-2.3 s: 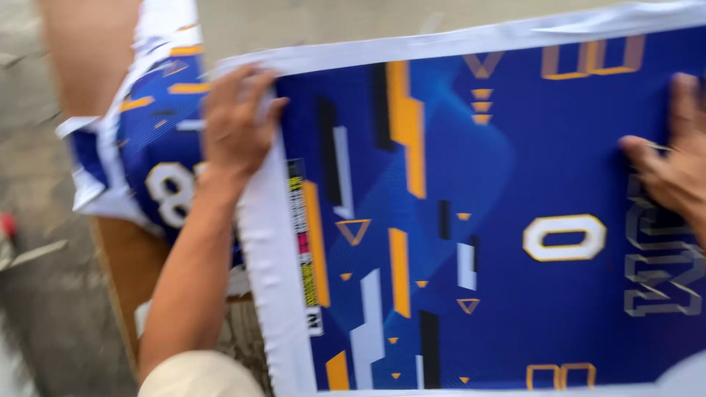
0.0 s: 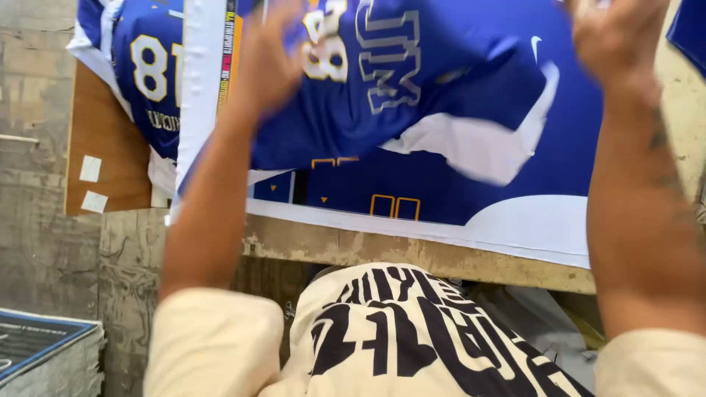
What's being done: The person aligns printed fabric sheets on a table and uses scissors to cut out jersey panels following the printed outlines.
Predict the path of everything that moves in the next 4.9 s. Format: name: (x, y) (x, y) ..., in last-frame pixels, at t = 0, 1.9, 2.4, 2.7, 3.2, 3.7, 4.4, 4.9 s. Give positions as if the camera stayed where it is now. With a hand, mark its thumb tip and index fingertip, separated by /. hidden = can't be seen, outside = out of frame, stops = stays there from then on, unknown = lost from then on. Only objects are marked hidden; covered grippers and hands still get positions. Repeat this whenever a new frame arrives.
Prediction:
blue jersey fabric panel number 08: (364, 72) (340, 23) (385, 51) (375, 58) (376, 77) (364, 92) (380, 139) (361, 111)
left hand: (333, 98)/(325, 58) (57, 41)/(58, 20) (200, 129)/(201, 107) (199, 128)/(182, 116) (208, 165)/(188, 161) (210, 185)/(184, 176) (203, 185)/(185, 173) (189, 183)/(171, 173)

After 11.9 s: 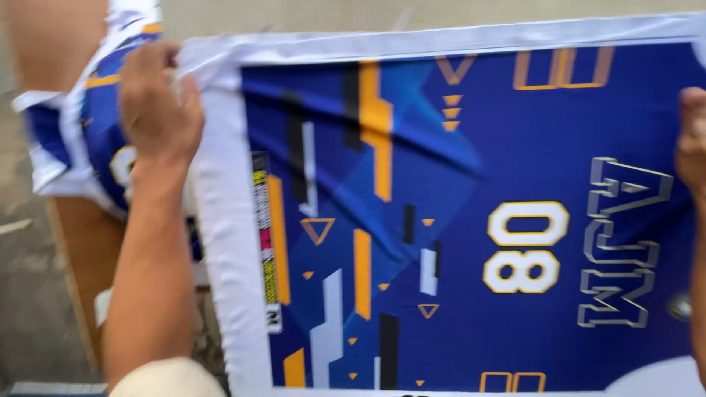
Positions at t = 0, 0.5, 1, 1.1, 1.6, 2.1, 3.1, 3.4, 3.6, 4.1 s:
blue jersey fabric panel number 08: (480, 232) (470, 239) (470, 237) (470, 237) (437, 258) (470, 246) (469, 260) (477, 275) (485, 256) (485, 256)
left hand: (187, 77)/(180, 60) (248, 116)/(216, 81) (203, 330)/(182, 323) (212, 378)/(200, 374) (248, 370)/(249, 371) (250, 356)/(252, 364) (246, 376)/(234, 376) (240, 385)/(240, 381) (306, 374)/(257, 393) (315, 375)/(263, 352)
right hand: (685, 113)/(694, 93) (685, 64)/outside unknown

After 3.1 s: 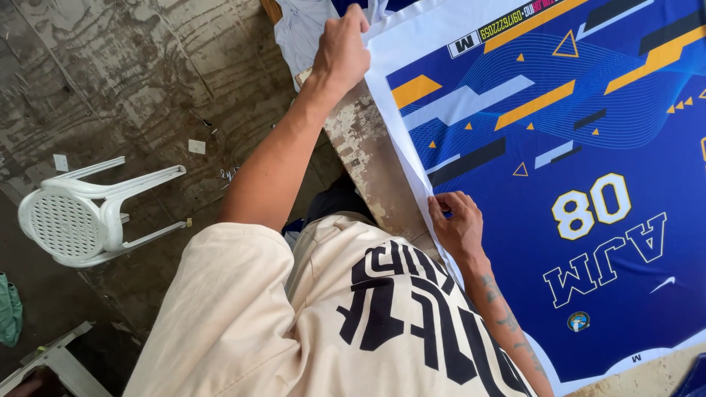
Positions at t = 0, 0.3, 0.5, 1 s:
left hand: (352, 48)/(362, 32) (371, 40)/(373, 38) (422, 100)/(429, 51) (437, 105)/(440, 46)
right hand: (430, 199)/(432, 201) (452, 213)/(457, 209) (509, 260)/(554, 261) (526, 300)/(564, 307)

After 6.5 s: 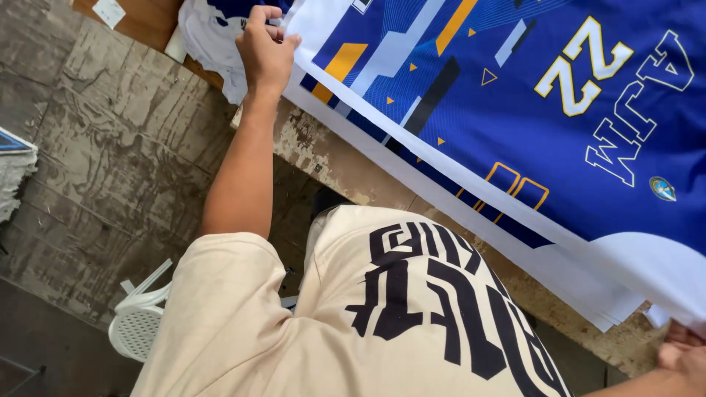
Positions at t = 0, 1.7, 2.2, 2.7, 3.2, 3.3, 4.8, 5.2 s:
blue jersey fabric panel number 22: (546, 72) (464, 72) (475, 43) (488, 29) (611, 120) (640, 133) outside (641, 138)
left hand: (297, 37)/(280, 16) (273, 53)/(262, 39) (278, 55)/(268, 39) (274, 45)/(261, 29) (678, 63)/(691, 56) outside outside unknown

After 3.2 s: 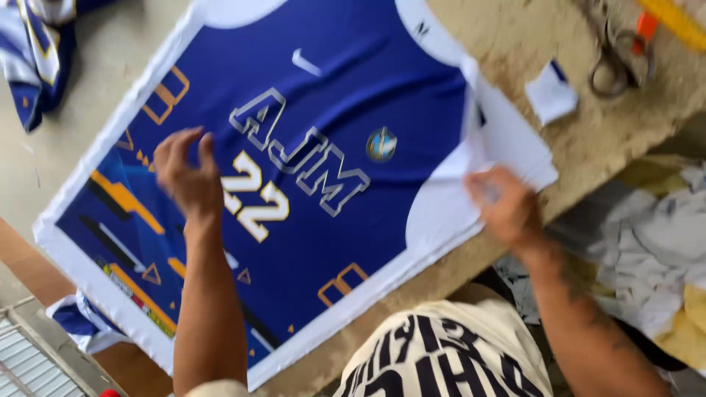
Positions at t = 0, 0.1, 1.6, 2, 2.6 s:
blue jersey fabric panel number 22: (248, 198) (257, 186) (297, 109) (283, 144) (281, 154)
left hand: (207, 132)/(198, 127) (235, 78)/(227, 74) outside unknown
right hand: (471, 177)/(475, 174) (447, 200)/(443, 192) (509, 195)/(521, 167) (539, 172)/(556, 157) (537, 168)/(556, 156)

